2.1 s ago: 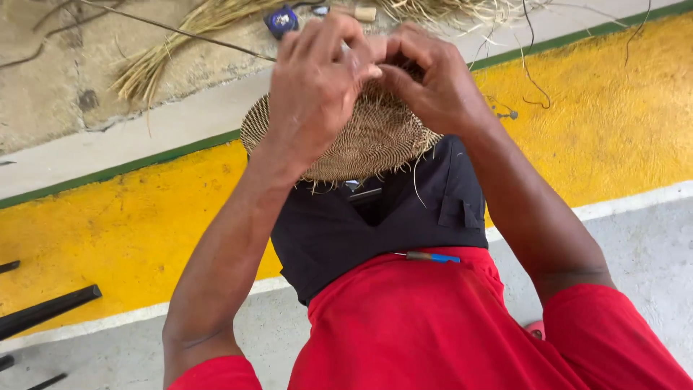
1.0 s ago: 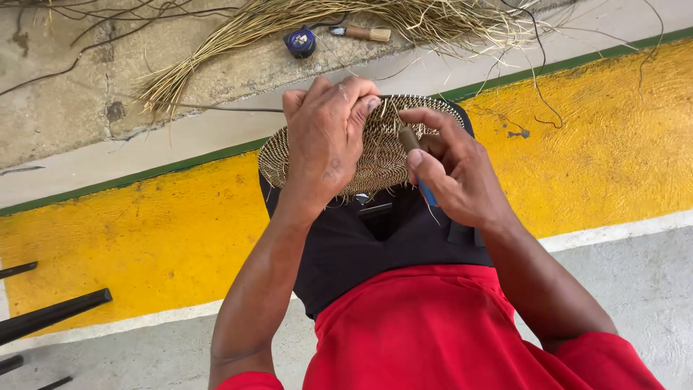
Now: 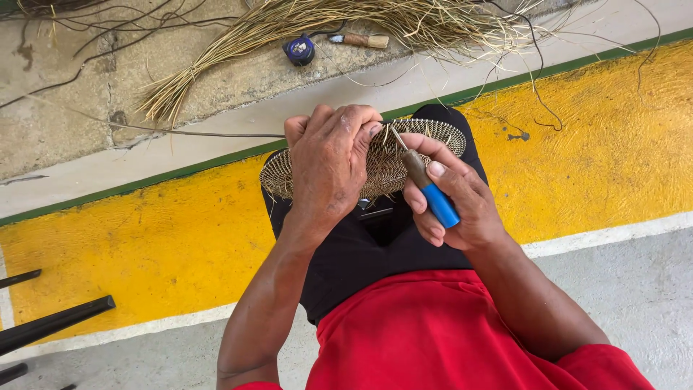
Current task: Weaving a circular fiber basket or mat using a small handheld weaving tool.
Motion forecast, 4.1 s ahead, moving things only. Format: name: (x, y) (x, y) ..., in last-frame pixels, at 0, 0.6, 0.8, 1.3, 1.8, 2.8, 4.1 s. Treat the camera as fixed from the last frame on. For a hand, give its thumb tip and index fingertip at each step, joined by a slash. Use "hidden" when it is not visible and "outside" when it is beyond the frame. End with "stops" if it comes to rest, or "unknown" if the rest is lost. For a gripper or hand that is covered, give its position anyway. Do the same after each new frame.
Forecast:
round woven fiber mat: (364, 160) (363, 173) (362, 180) (359, 185) (362, 184) (350, 151) (346, 131)
blue-handled awl: (428, 187) (415, 207) (374, 239) (340, 99) (338, 100) (329, 110) (379, 131)
left hand: (379, 124)/(377, 118) (370, 161)/(371, 154) (327, 182)/(327, 176) (322, 106)/(326, 110) (320, 113)/(320, 114) (300, 101)/(301, 105) (372, 119)/(370, 104)
right hand: (437, 162)/(405, 136) (426, 185)/(396, 166) (468, 191)/(444, 192) (377, 50)/(374, 49) (361, 44)/(366, 31) (425, 0)/outside outside

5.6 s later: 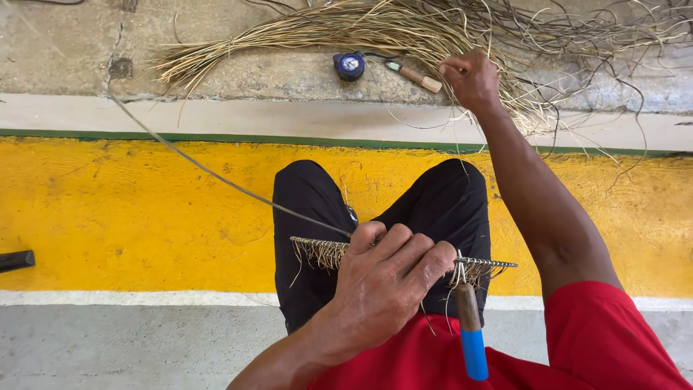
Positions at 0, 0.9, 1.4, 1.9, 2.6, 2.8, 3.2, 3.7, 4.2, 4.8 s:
round woven fiber mat: (401, 260) (402, 268) (397, 271) (404, 266) (418, 264) (407, 257) (417, 248) (406, 205) (415, 245) (422, 241)
blue-handled awl: (470, 328) (455, 298) (443, 254) (432, 250) (429, 242) (434, 238) (453, 246) (396, 312) stops
long pale fiber strand: (453, 92) (411, 174) (365, 264) (611, 177) (529, 177) (532, 190) (542, 226) (408, 259) (463, 235) (559, 229)
left hand: (439, 262)/(451, 249) (442, 258)/(446, 245) (450, 244)/(439, 214) (438, 222)/(432, 209) (445, 221)/(444, 208) (445, 219)/(445, 207) (456, 219)/(465, 214) (422, 164)/(413, 168) (445, 214)/(443, 202) (447, 226)/(442, 217)
right hand: (441, 67)/(441, 68) outside (445, 221)/(450, 207) outside (523, 240)/(523, 230) (478, 267)/(476, 256) (513, 273)/(500, 262) (427, 343)/(416, 337) (470, 239)/(482, 248) (450, 231)/(460, 233)

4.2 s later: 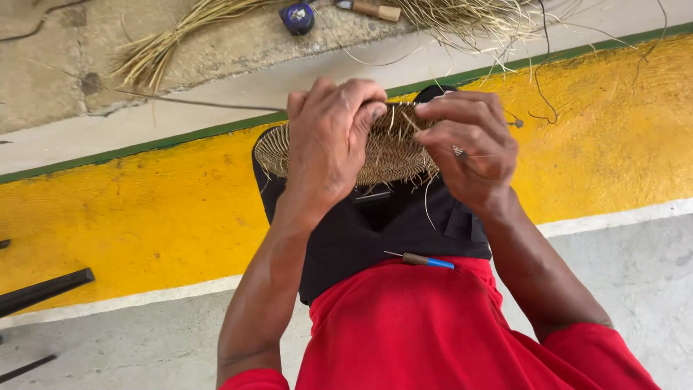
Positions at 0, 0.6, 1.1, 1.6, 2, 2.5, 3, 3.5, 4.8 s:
round woven fiber mat: (368, 146) (378, 144) (385, 150) (373, 143) (355, 157) (357, 162) (358, 165) (359, 155) (349, 146)
long pale fiber strand: (415, 127) (510, 93) (424, 190) (486, 220) (501, 211) (455, 144) (410, 77) (388, 168) (399, 123)
left hand: (386, 106)/(383, 98) (394, 119)/(388, 113) (384, 184)/(362, 163) (385, 186)/(359, 178) (393, 153)/(385, 141) (395, 146)/(390, 128) (392, 144)/(387, 135) (387, 134)/(385, 125) (389, 116)/(383, 86)
right hand: (425, 131)/(433, 132) (411, 133)/(412, 126) (417, 182)/(425, 162) (407, 178)/(426, 158) (410, 136)/(404, 136) unknown

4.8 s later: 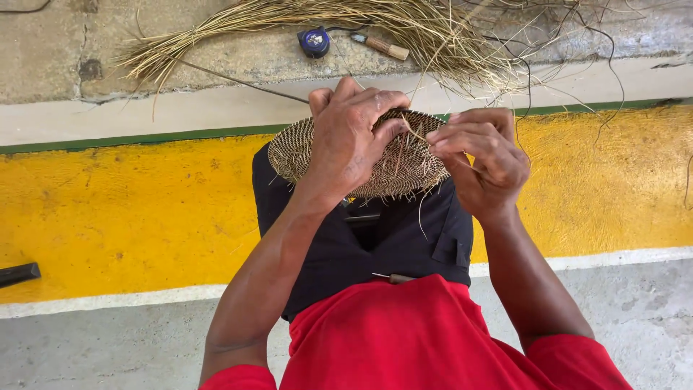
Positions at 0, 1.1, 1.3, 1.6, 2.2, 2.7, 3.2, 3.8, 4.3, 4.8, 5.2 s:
round woven fiber mat: (366, 154) (376, 172) (380, 178) (388, 175) (388, 172) (394, 167) (391, 169) (405, 167) (404, 161) (402, 156) (389, 159)
long pale fiber strand: (420, 136) (405, 196) (416, 159) (381, 96) (404, 92) (474, 113) (473, 162) (398, 90) (381, 96) (393, 47) (405, 148)
left hand: (408, 130)/(407, 101) (381, 162)/(411, 119) (393, 172)/(392, 152) (394, 160)/(395, 146) (398, 158)/(403, 150) (394, 157)/(412, 137) (391, 155)/(407, 139) (405, 156)/(419, 143) (398, 131)/(408, 120) (396, 132)/(413, 123) (394, 127)/(408, 116)
right hand: (428, 146)/(439, 147) (412, 132)/(403, 124) (416, 132)/(407, 130) (423, 48)/(418, 45) (417, 25)/(425, 41) (506, 56)/(502, 72) (481, 124)/(484, 75) (416, 72)/(406, 83) (389, 21)/(400, 45) outside (427, 166)/(414, 152)

